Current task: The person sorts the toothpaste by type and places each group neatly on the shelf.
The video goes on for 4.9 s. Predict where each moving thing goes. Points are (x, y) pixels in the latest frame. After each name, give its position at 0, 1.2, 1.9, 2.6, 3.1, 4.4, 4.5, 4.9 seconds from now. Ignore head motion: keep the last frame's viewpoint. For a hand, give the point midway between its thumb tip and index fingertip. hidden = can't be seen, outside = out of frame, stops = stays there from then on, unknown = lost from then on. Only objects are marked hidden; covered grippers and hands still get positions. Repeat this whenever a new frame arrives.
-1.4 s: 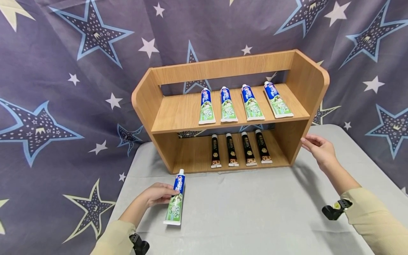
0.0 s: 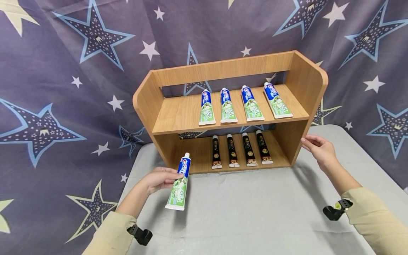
green and blue toothpaste tube: (180, 183) (178, 170) (178, 157) (180, 142) (182, 129) (184, 108) stops
left hand: (179, 176) (176, 164) (176, 149) (177, 135) (180, 123) (180, 103) (179, 104) (175, 104)

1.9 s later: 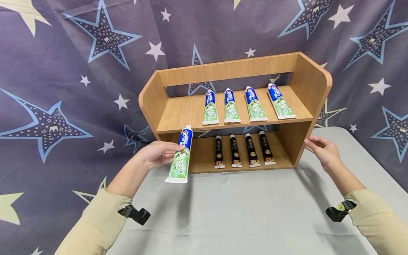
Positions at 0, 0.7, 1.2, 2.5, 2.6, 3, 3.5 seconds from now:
green and blue toothpaste tube: (182, 155) (183, 141) (186, 129) (188, 108) (188, 108) (189, 110) (187, 111)
left hand: (179, 148) (181, 134) (184, 123) (184, 103) (183, 104) (180, 103) (180, 107)

